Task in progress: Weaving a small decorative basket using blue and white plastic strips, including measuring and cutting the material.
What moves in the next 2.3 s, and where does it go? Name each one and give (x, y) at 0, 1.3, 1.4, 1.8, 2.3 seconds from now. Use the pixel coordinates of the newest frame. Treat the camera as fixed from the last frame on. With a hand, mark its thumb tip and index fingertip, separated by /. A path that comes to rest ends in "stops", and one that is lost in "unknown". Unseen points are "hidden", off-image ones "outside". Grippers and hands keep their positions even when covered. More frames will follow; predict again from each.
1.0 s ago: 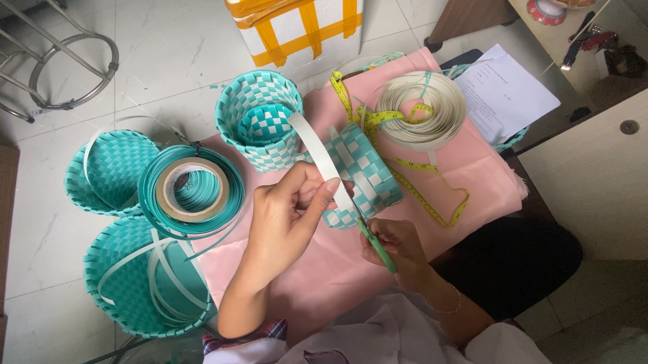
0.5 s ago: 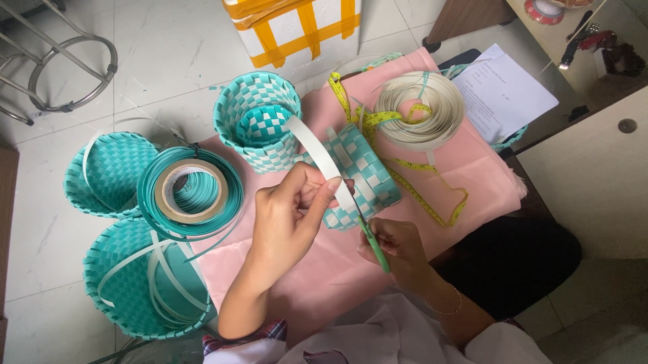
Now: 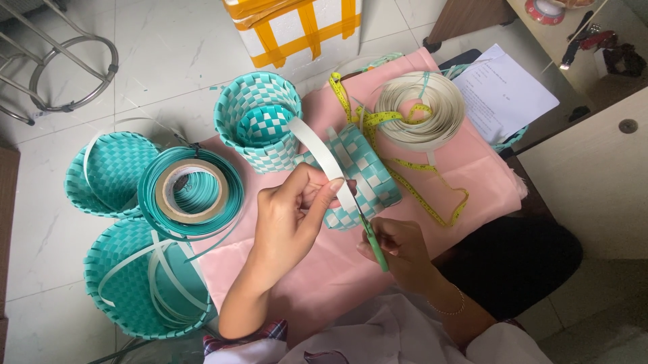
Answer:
green-handled scissors: (370, 234) (417, 194) (415, 200) (380, 234) (372, 233)
left hand: (339, 183)/(334, 195) (341, 182)/(334, 193) (342, 179)/(335, 189) (340, 175)/(337, 180) (340, 181)/(340, 189)
right hand: (359, 243)/(367, 248) (400, 209)/(403, 220) (394, 214)/(400, 225) (367, 253)/(384, 256) (360, 247)/(377, 254)

